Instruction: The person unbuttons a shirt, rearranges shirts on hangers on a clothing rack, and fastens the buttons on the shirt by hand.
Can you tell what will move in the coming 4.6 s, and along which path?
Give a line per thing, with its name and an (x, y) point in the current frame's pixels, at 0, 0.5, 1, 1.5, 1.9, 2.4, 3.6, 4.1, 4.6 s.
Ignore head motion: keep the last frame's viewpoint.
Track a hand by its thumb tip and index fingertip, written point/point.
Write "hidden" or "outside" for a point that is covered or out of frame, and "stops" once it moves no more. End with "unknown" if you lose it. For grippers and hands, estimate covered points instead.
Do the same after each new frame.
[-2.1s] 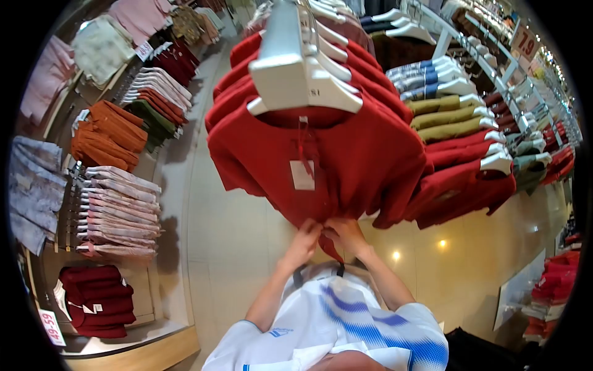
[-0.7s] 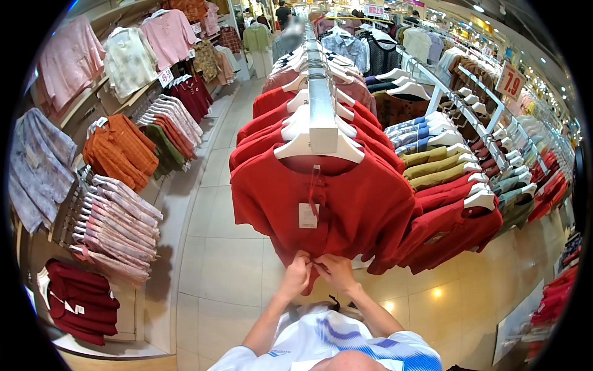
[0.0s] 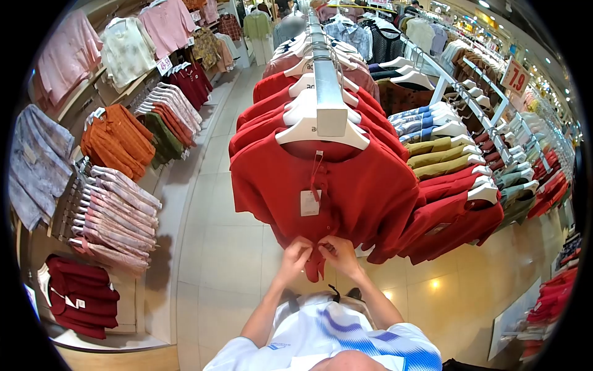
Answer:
left hand: (311, 251)/(311, 246) (312, 253)/(310, 250) (298, 226)/(298, 226) (302, 228)/(303, 228) (315, 252)/(313, 247) (312, 253)/(310, 244) (305, 252)/(304, 249) (307, 248)/(307, 246) (311, 246)/(311, 243)
right hand: (321, 247)/(321, 243) (319, 250)/(318, 243) (318, 252)/(319, 239) (310, 253)/(309, 245) (324, 249)/(319, 251) (330, 244)/(320, 247) (322, 259)/(328, 253) (320, 253)/(321, 248) (320, 248)/(321, 245)

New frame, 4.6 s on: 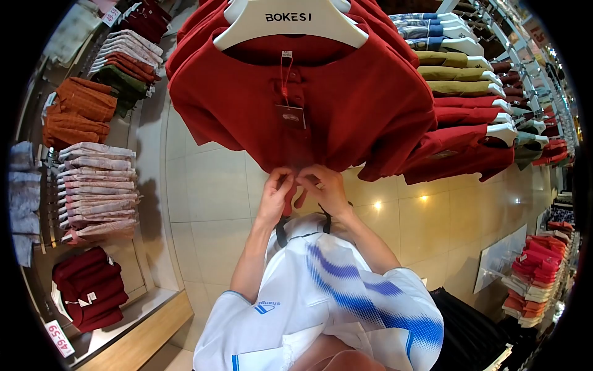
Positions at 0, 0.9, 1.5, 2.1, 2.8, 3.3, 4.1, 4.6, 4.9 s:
left hand: (291, 177)/(291, 172) (292, 182)/(294, 179) (294, 180)/(296, 180) (294, 190)/(297, 184) (295, 184)/(295, 181) (294, 183)/(296, 177) (295, 185)/(299, 181) (295, 177)/(296, 175) (295, 183)/(293, 182)
right hand: (302, 179)/(303, 175) (306, 188)/(304, 185) (308, 195)/(304, 186) (302, 191)/(303, 182) (305, 184)/(307, 180) (306, 180)/(306, 175) (309, 190)/(303, 184) (401, 112)/(435, 85) (394, 87)/(407, 68)

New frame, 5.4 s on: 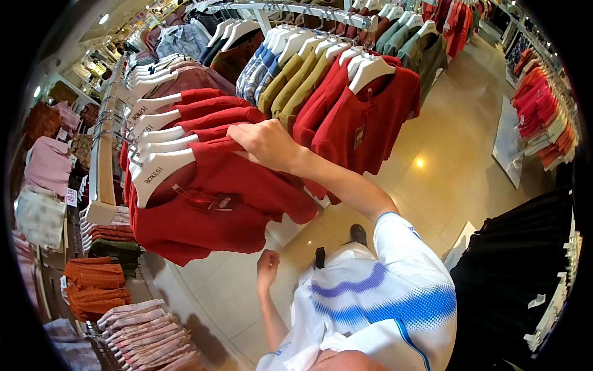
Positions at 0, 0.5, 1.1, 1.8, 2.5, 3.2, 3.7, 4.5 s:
red buttoned shirt on white hanger: (215, 202) (213, 203) (281, 253) (380, 196) (371, 132) (369, 138) stops
red buttoned shirt on white hanger: (213, 135) (213, 135) (213, 135) (213, 135) (213, 135) (213, 135) (193, 221) (185, 226)
left hand: (277, 256)/(276, 256) (282, 256)/(282, 255) (205, 300)/(187, 296) (334, 219)/(327, 208) (352, 134)/(339, 126) (297, 234)/(292, 238) (217, 224)/(215, 225) (202, 215)/(195, 210)
right hand: (237, 152)/(240, 137) (237, 150)/(239, 133) (324, 222)/(322, 217) (436, 150)/(441, 144) (412, 79)/(413, 73) (314, 219)/(303, 211) (213, 202)/(210, 195) (214, 204)/(209, 197)

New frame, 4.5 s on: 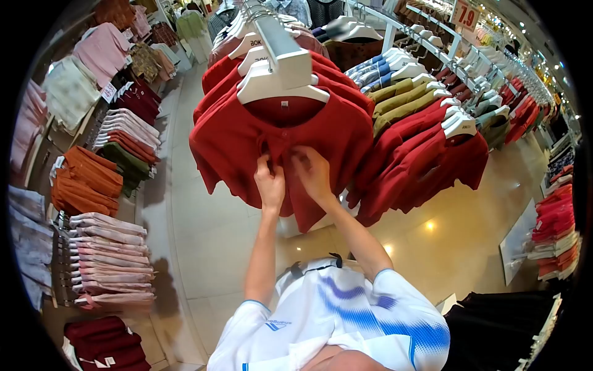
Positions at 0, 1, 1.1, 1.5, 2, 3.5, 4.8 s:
left hand: (275, 163)/(271, 155) (281, 169)/(277, 165) (285, 167)/(280, 167) (296, 171)/(288, 169) (292, 172)/(287, 169) (293, 176)/(290, 169) (278, 169)/(278, 164)
right hand: (295, 158)/(296, 149) (301, 165)/(301, 161) (302, 164)/(303, 160) (301, 167)/(302, 163) (299, 170)/(303, 166) (301, 171)/(303, 167) (285, 168)/(288, 157)

